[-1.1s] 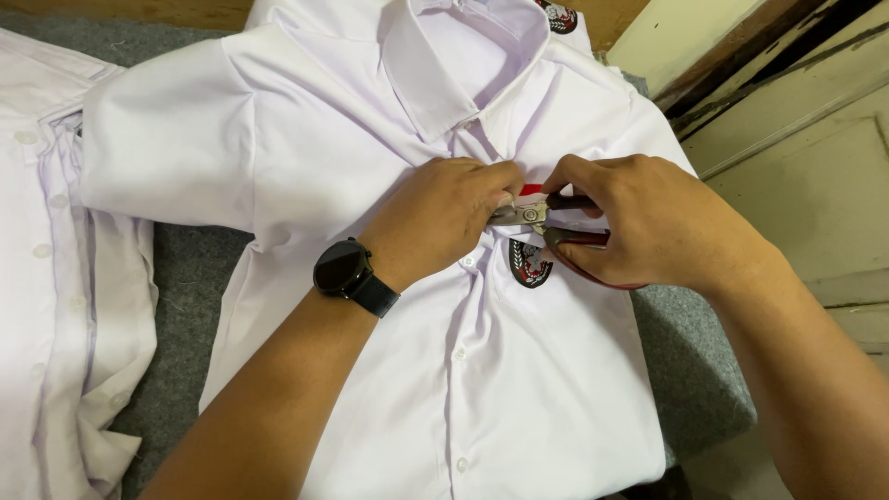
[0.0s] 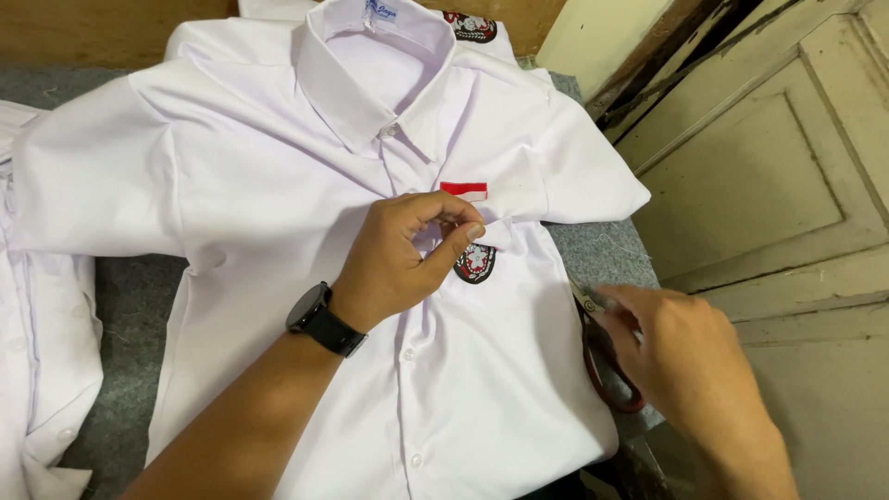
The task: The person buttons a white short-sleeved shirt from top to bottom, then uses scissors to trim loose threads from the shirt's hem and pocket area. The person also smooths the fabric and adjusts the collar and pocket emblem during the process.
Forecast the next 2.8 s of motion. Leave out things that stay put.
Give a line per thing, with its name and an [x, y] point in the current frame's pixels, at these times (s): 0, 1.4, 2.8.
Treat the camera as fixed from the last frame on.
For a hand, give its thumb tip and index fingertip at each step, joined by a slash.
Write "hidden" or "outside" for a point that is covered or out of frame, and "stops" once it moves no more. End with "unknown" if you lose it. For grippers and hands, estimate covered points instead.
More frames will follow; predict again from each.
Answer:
red-handled scissors: [600, 331] [625, 326] [625, 326]
left hand: [475, 228]/[477, 232] [468, 245]/[472, 244] [197, 52]/[96, 10]
right hand: [597, 323]/[596, 302] [685, 316]/[710, 273] [523, 133]/[532, 87]

